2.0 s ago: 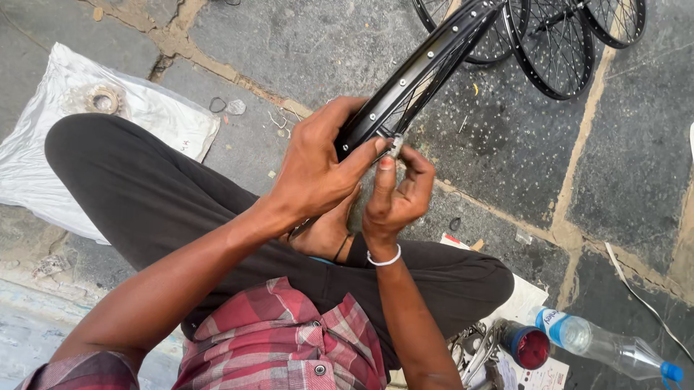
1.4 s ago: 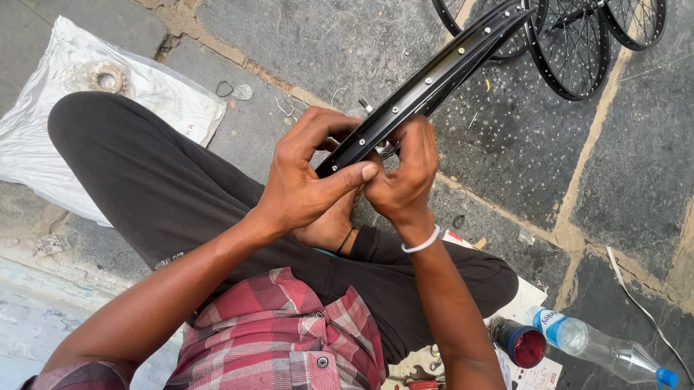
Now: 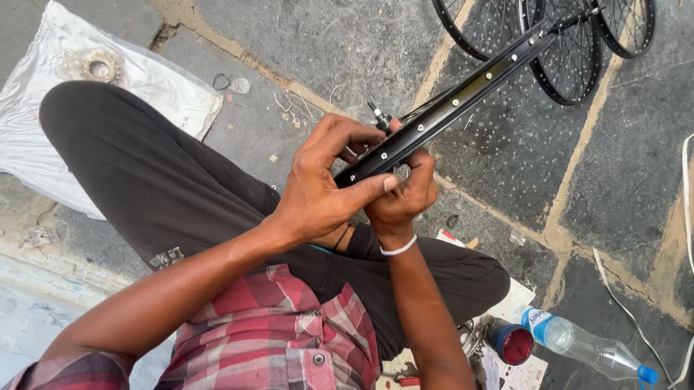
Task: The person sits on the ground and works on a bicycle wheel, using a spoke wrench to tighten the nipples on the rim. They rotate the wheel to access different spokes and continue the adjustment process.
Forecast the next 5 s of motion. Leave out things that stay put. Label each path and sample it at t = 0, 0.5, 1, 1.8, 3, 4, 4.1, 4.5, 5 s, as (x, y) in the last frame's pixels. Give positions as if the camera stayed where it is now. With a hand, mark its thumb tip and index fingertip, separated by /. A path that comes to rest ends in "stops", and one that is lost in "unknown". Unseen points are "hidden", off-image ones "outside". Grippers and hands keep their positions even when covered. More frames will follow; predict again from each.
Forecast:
left hand: (388, 185)/(379, 141) (386, 183)/(385, 140) (361, 182)/(344, 142) (361, 182)/(347, 141) (367, 181)/(357, 147) (372, 189)/(367, 153) (369, 182)/(357, 138) (364, 189)/(351, 155) (364, 188)/(352, 148)
right hand: (375, 151)/(396, 131) (397, 173)/(409, 157) (360, 174)/(371, 142) (363, 174)/(372, 146) (342, 175)/(369, 164) (371, 167)/(379, 152) (367, 168)/(373, 144) (355, 177)/(357, 141) (353, 160)/(363, 137)

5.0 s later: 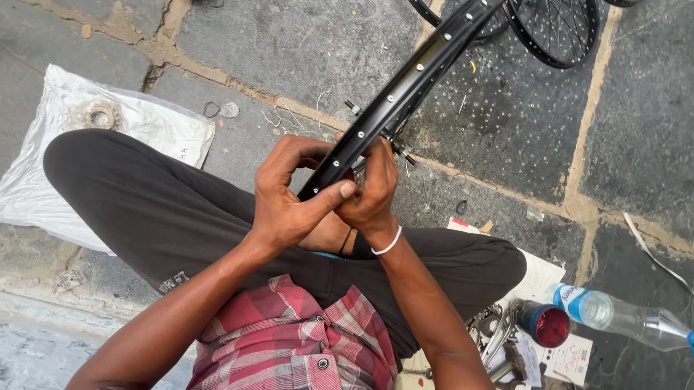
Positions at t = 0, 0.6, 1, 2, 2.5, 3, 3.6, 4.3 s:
black spoked bicycle wheel: (387, 114) (391, 134) (364, 173) (388, 150) (393, 149) (391, 151) (389, 150) (385, 146)
round metal spoke wrench: hidden hidden (423, 169) (449, 142) (456, 138) (453, 141) stops
left hand: (348, 189)/(331, 152) (350, 196)/(342, 156) (368, 229)/(357, 195) (358, 109)/(353, 134) (350, 123)/(356, 125) (348, 127)/(354, 129) (347, 126)/(353, 130) (340, 125)/(342, 109)
right hand: (337, 163)/(343, 139) (339, 188)/(349, 166) (425, 162)/(416, 167) (471, 132)/(455, 132) (474, 133)/(457, 134) (470, 133)/(454, 135) stops

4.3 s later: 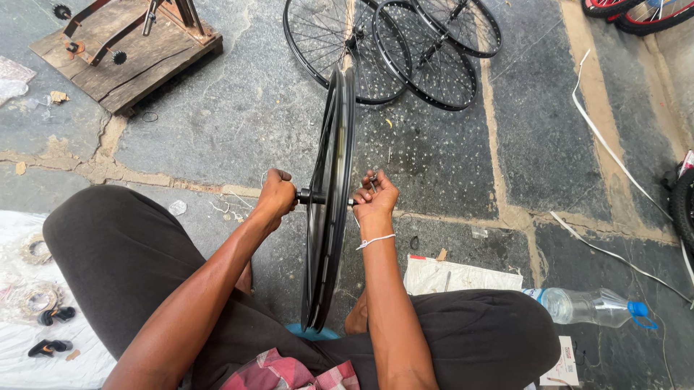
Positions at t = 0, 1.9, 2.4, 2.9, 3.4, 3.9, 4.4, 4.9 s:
black spoked bicycle wheel: (329, 198) (428, 158) stops
black spoked bicycle wheel: (349, 40) (349, 40) (325, 72) (361, 145) (328, 156) (320, 165) (318, 159) (344, 125)
round metal spoke wrench: (372, 179) hidden hidden (430, 217) (407, 212) (386, 208) (367, 204) (291, 212)
left hand: (289, 188)/(288, 178) (310, 114)/(304, 127) (269, 104)/(257, 101) (328, 167)/(317, 162) (303, 184)/(275, 173) (287, 222)/(278, 188) (277, 231)/(269, 207) (257, 212)/(249, 213)
right hand: (383, 169)/(373, 173) (484, 350)/(461, 337) unknown

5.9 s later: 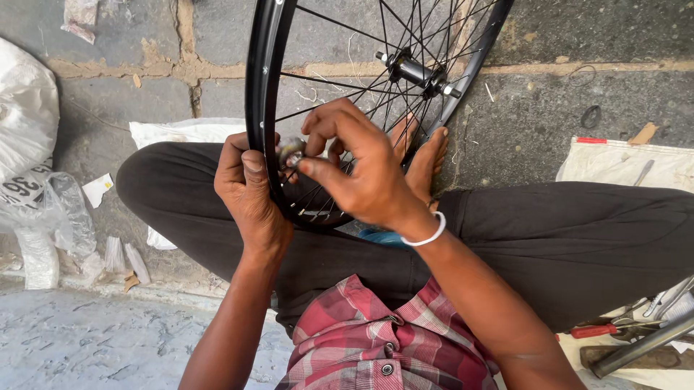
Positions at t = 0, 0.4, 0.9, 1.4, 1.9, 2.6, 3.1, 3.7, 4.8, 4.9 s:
black spoked bicycle wheel: (407, 73) (410, 74) (392, 76) (386, 76) (403, 74) (401, 81) (392, 81) (396, 79) (399, 88) (401, 87)
round metal spoke wrench: (291, 155) (295, 153) (297, 153) (303, 155) (304, 141) (302, 152) (299, 153) (285, 162) (288, 166) (292, 170)
left hand: (247, 157)/(265, 144) (255, 158)/(270, 148) (261, 152)/(274, 148) (266, 146)/(286, 168) (262, 156)/(277, 180) (264, 176)/(276, 157) (252, 170)/(260, 155) (252, 174)/(261, 158) (259, 175)/(264, 154) (263, 172)/(271, 160)
right hand: (306, 171)/(301, 141) (304, 162)/(298, 128) (314, 171)/(312, 150) (297, 165)/(309, 122) (309, 165)/(319, 135) (301, 176)/(306, 150) (301, 176)/(301, 139) (298, 191)/(292, 161) (300, 183)/(298, 162) (299, 173)/(296, 150)

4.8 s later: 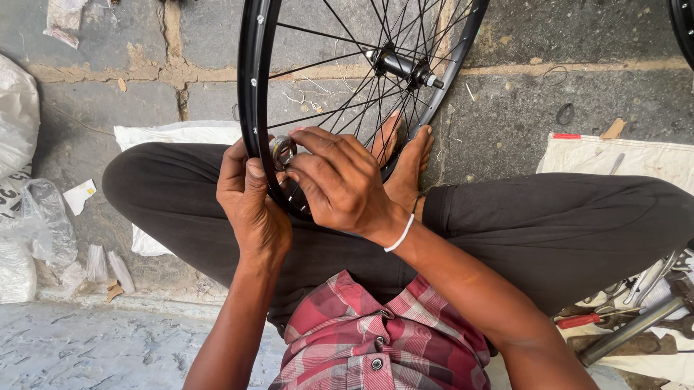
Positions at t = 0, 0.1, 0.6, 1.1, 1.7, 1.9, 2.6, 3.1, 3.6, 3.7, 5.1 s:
black spoked bicycle wheel: (390, 66) (392, 64) (391, 61) (384, 58) (389, 58) (379, 61) (376, 57) (381, 57) (375, 61) (383, 57) (387, 61)
round metal spoke wrench: (282, 152) (287, 156) (281, 151) (329, 131) (292, 159) (286, 156) (288, 156) (287, 155) (294, 135) (292, 109) (272, 134)
left hand: (254, 162)/(259, 142) (257, 159)/(266, 147) (255, 156)/(266, 147) (251, 123)/(271, 148) (257, 159)/(270, 152) (249, 159)/(268, 152) (251, 153)/(267, 150) (252, 153)/(268, 151) (235, 136)/(252, 148) (235, 139)/(253, 147) (232, 136)/(244, 126)
right hand: (295, 169)/(293, 147) (293, 159)/(290, 135) (291, 158)/(281, 118) (322, 148)/(333, 122) (290, 169)/(288, 132) (291, 172)/(289, 135) (296, 170)/(280, 125) (297, 164)/(287, 130) (290, 148)/(299, 122) (285, 136)/(289, 102) (287, 141)/(277, 111)

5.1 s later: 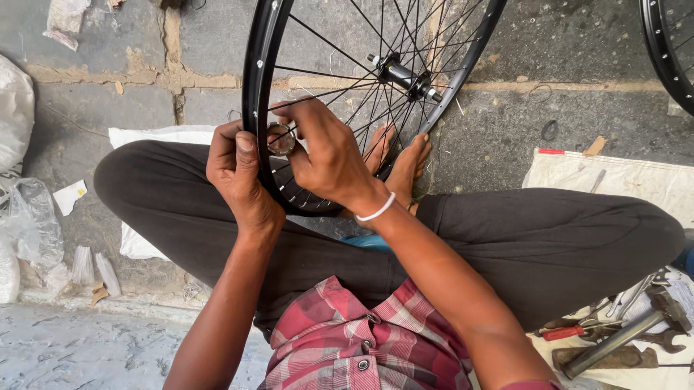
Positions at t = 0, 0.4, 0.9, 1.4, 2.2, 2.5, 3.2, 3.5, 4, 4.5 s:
round metal spoke wrench: (280, 140) (281, 139) (284, 137) (322, 114) (288, 152) (290, 148) (289, 146) (291, 147) (295, 152) (308, 132)
left hand: (243, 140)/(253, 131) (244, 135)/(256, 128) (245, 128)/(259, 123) (259, 129)/(280, 152) (255, 145)/(273, 140) (256, 147)/(274, 141) (255, 144)/(271, 145) (260, 147)/(273, 145) (265, 150)/(277, 140) (257, 138)/(274, 160)
right hand: (293, 147)/(286, 118) (291, 151)/(279, 117) (286, 161)/(287, 128) (317, 135)/(325, 106) (300, 165)/(294, 133) (302, 160)/(289, 124) (303, 167)/(296, 137) (305, 165)/(300, 139) (302, 157)/(293, 124) (304, 152)/(313, 124)

